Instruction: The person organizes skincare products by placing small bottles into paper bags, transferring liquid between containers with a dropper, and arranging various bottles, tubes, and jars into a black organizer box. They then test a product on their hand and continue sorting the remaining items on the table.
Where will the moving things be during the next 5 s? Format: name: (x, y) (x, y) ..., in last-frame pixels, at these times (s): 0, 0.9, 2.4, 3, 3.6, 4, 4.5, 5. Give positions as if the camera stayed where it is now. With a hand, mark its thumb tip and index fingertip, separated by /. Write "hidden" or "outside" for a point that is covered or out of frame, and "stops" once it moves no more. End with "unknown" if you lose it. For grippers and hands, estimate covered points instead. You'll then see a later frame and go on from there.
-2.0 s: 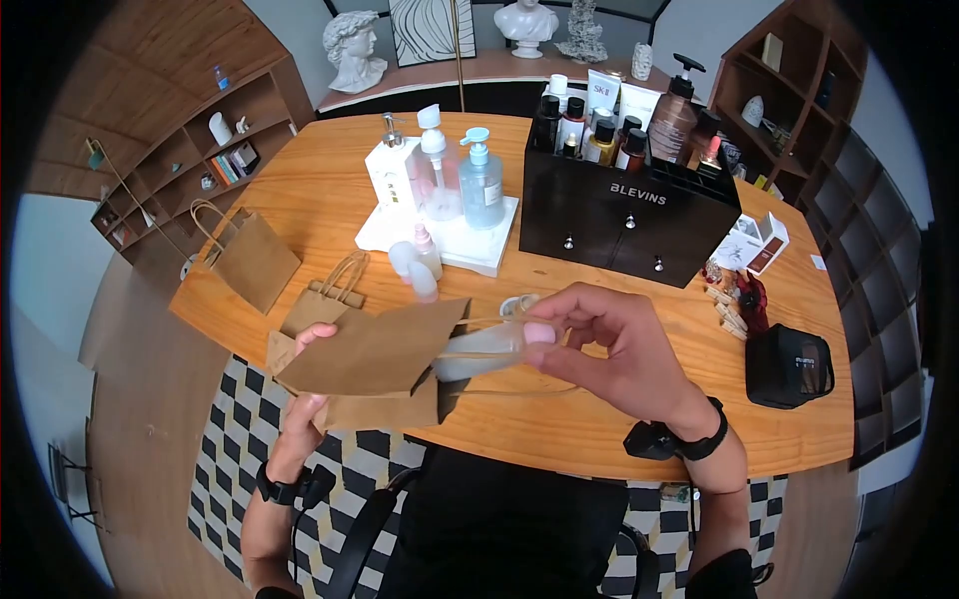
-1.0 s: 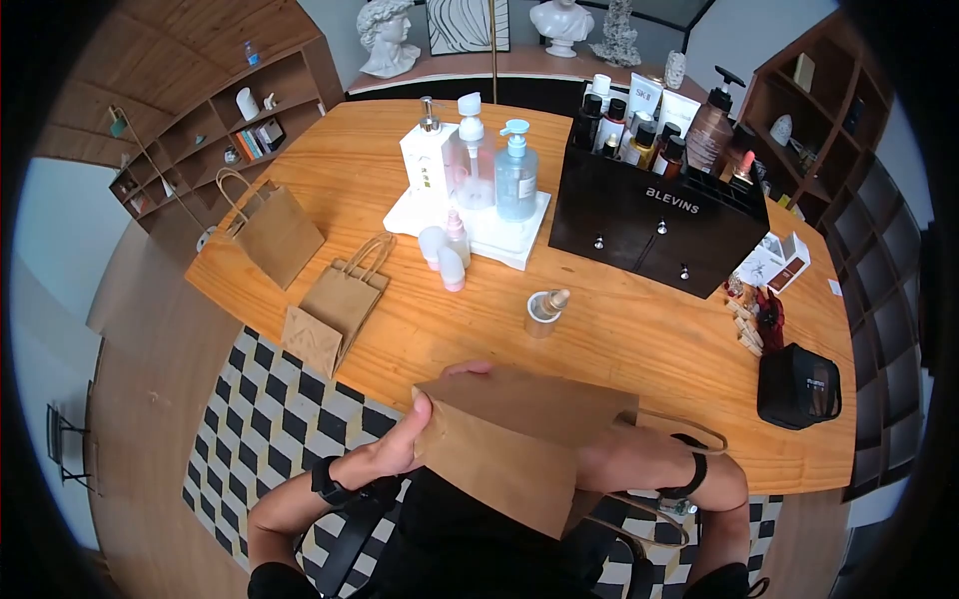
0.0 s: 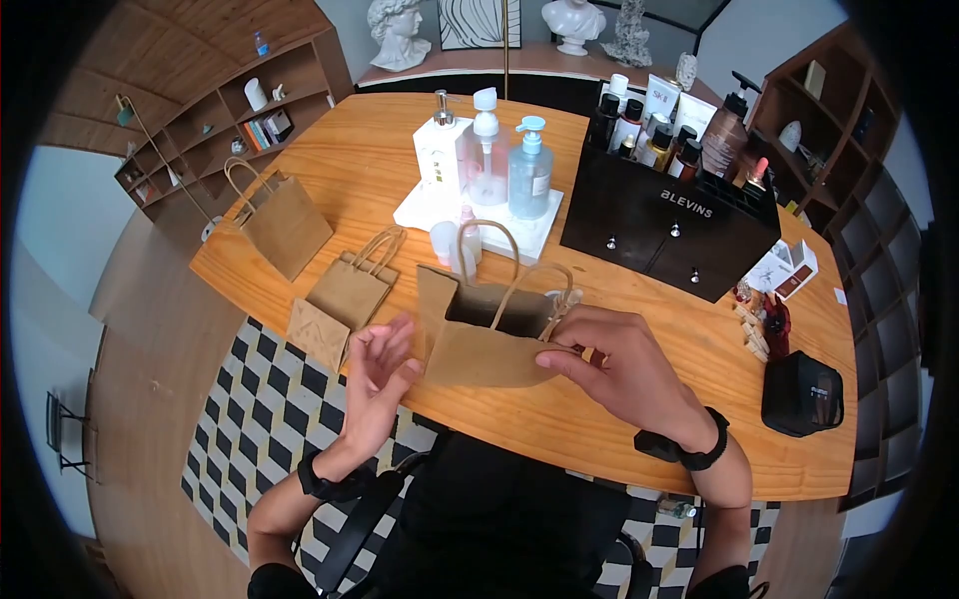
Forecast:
brown paper bag: (487, 338) (352, 229) (344, 176) stops
frosted squeeze bottle: (465, 263) (465, 263) (465, 263) (465, 263) (471, 266) (442, 290) (514, 372) (541, 380)
pink bottle cap: (468, 280) (468, 280) (468, 280) (468, 280) (473, 280) (460, 285) (538, 354) (558, 357)
left hand: (400, 352)/(405, 332) (314, 226)/(292, 253) (352, 351)/(294, 288) (356, 340)/(305, 282) (444, 278)/(469, 250) (431, 305)/(435, 280) (501, 390)/(508, 358) (534, 413)/(542, 362)
right hand: (542, 364)/(552, 355) (553, 392)/(559, 363) (544, 424)/(558, 404) (551, 427)/(563, 406) (556, 428)/(562, 407) (558, 424)/(564, 402) (539, 360)/(541, 338) (551, 356)/(553, 339)

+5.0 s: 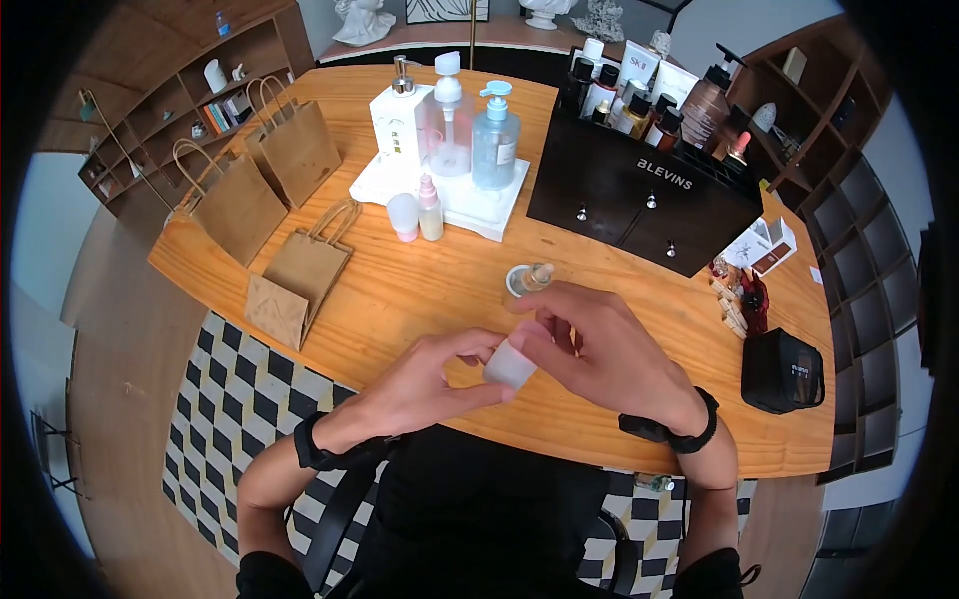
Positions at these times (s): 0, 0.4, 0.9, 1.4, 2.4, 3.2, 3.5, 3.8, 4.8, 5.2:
frosted squeeze bottle: (511, 364) (505, 354) (512, 354) (482, 375) (474, 339) (465, 314) (470, 305) (480, 300) (492, 285) (495, 286)
pink bottle cap: (529, 338) (531, 337) (537, 336) (500, 371) (546, 342) (560, 322) stops
dropper with gold collar: (538, 276) (538, 276) (538, 276) (538, 276) (538, 276) (535, 278) (544, 262) (553, 263) (553, 265) (566, 251)
left hand: (506, 400)/(511, 344) (512, 382)/(502, 346) (524, 389)/(511, 339) (487, 401)/(483, 364) (480, 363)/(471, 333) (467, 340)/(457, 308) (469, 334)/(461, 304) (477, 329)/(468, 295) (477, 308)/(479, 275) (484, 307)/(480, 278)
right hand: (522, 339)/(523, 319) (503, 342)/(529, 342) (510, 335)/(528, 321) (494, 396)/(496, 354) (547, 354)/(544, 322) (549, 281)/(552, 271) (556, 264)/(561, 257) (562, 262)/(569, 258) (565, 264)/(572, 263) (580, 250)/(585, 249)

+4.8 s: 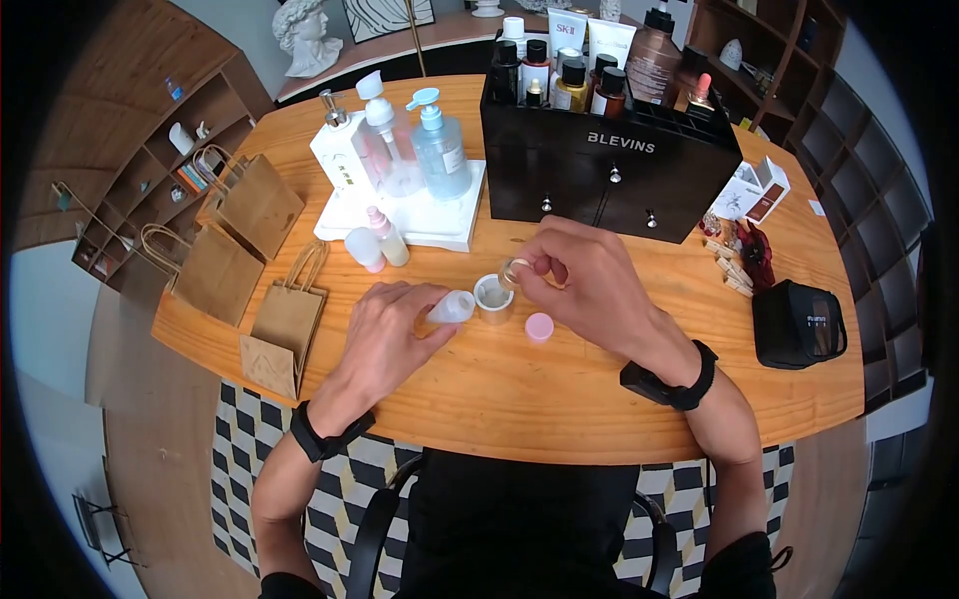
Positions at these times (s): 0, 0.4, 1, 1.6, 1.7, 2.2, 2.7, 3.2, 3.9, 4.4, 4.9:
dropper with gold collar: (512, 273) (518, 257) (499, 285) (511, 263) (512, 260) (510, 256) (482, 283) (477, 288) (482, 291) (493, 282) (491, 285)
right hand: (522, 271)/(532, 267) (532, 254)/(539, 251) (512, 280)/(522, 279) (523, 258)/(536, 249) (524, 258)/(537, 248) (533, 249)/(539, 242) (508, 275)/(517, 270) (505, 283)/(511, 278) (504, 284)/(507, 277) (512, 278)/(514, 269) (543, 332)/(543, 312)

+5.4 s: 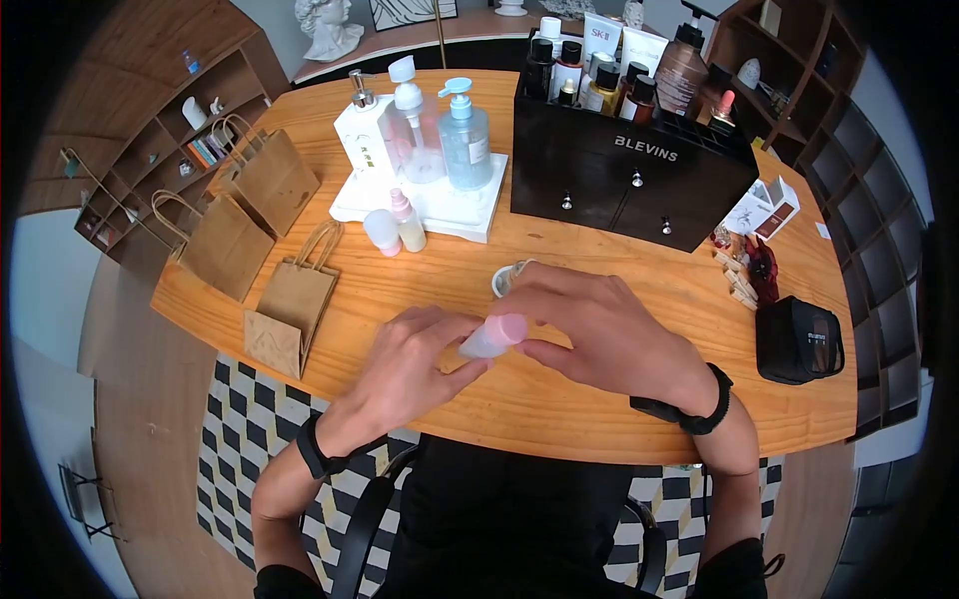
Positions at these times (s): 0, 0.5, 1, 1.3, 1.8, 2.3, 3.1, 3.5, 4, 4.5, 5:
frosted squeeze bottle: (484, 340) (482, 343) (476, 343) (475, 342) (472, 347) (473, 363) (483, 347) (489, 283) (471, 321) (466, 394) hidden
pink bottle cap: (508, 328) (505, 334) (499, 333) (495, 335) (497, 339) (496, 359) (506, 343) (531, 280) (530, 308) (508, 372) hidden
brown paper bag: (291, 316) (291, 316) (291, 316) (291, 316) (291, 316) (291, 316) (269, 322) (256, 368) (327, 381) (362, 383) (485, 448)
left hand: (480, 362)/(475, 329) (481, 364)/(476, 328) (478, 365)/(476, 331) (477, 362)/(473, 328) (475, 366)/(472, 331) (471, 388)/(465, 348) (272, 372)/(221, 317) (229, 425)/(225, 339) (272, 426)/(278, 331) (278, 399)/(307, 321) (366, 451)/(416, 347)
right hand: (522, 342)/(513, 320) (517, 350)/(510, 324) (516, 355)/(495, 286) (498, 356)/(477, 294) (509, 365)/(508, 329) (503, 379)/(499, 347) (512, 364)/(507, 328) (523, 311)/(527, 258) (520, 345)/(514, 283) (521, 398)/(481, 350) (538, 483)/(519, 461)

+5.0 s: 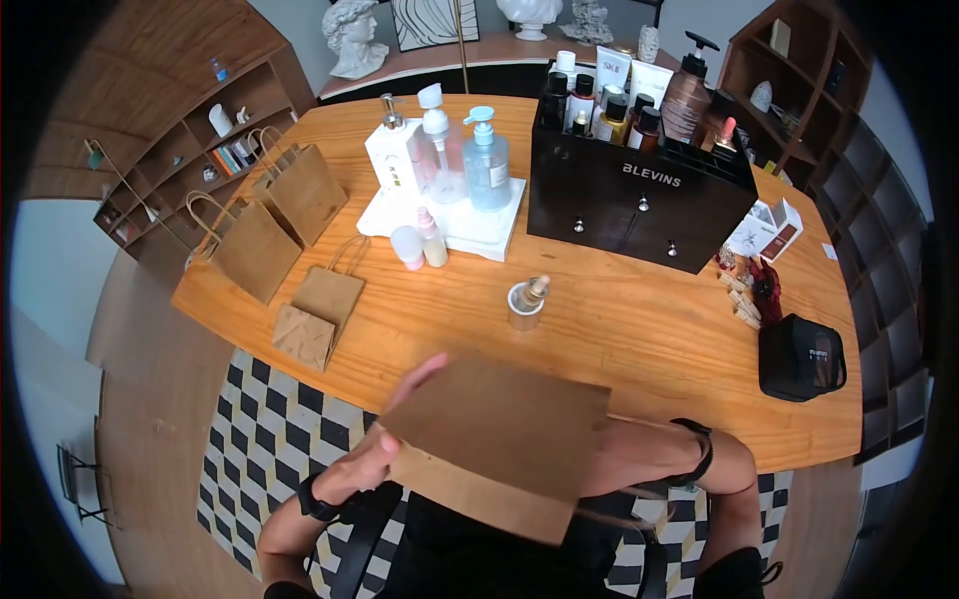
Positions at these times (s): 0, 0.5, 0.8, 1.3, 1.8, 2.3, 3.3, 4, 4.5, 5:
brown paper bag: (494, 446) (501, 426) (450, 399) (437, 360) (451, 385) (289, 235) (336, 189) stops
brown paper bag: (318, 316) (318, 316) (318, 316) (318, 316) (318, 316) (318, 316) (318, 316) (321, 319) (331, 351) (323, 324)
left hand: (387, 434)/(436, 351) (384, 389)/(457, 347) (339, 367)/(416, 329) (359, 366)/(382, 337) (417, 402)/(400, 390) (253, 247)/(248, 278) (309, 190)/(304, 204) (335, 365)/(276, 316) (327, 411)/(281, 341) (332, 371)/(281, 326)
right hand: (543, 483)/(526, 463) (536, 477)/(518, 455) (526, 432)/(501, 411) (506, 377)/(522, 365) (502, 389)/(523, 361) (507, 387)/(525, 365) (503, 404)/(518, 386) (499, 415)/(519, 398) (503, 417)/(518, 397) (512, 419)/(527, 398)

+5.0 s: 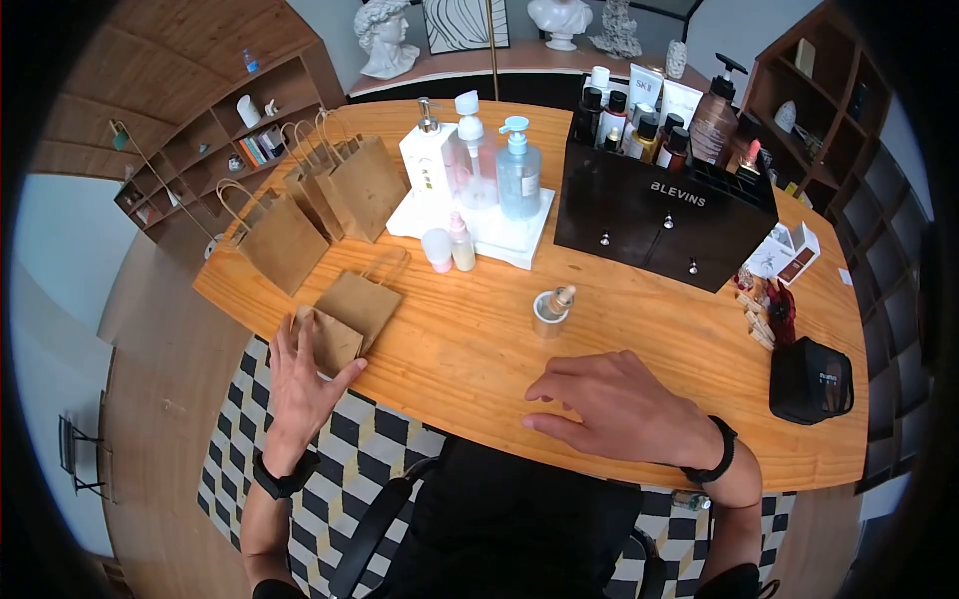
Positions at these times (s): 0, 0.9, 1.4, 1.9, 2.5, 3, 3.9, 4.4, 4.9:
small spray bottle with pink top: (462, 243) (462, 242) (462, 223) (476, 333) (491, 337) (491, 331) (547, 338) (539, 346) (538, 340)
left hand: (354, 366)/(307, 318) (450, 252)/(443, 221) (469, 244)/(458, 216) (481, 350)/(457, 326) (494, 357)/(478, 331) (492, 353)/(482, 323) (530, 388)/(515, 314) (541, 371)/(530, 336) (541, 365)/(526, 331)
right hand: (533, 422)/(548, 403) (600, 401)/(603, 364) (627, 326)/(634, 304) (566, 296)/(572, 280) (578, 288)/(558, 265) (587, 278)/(570, 258) (549, 314)/(557, 308) (539, 322)/(554, 319) (546, 317)/(553, 308)

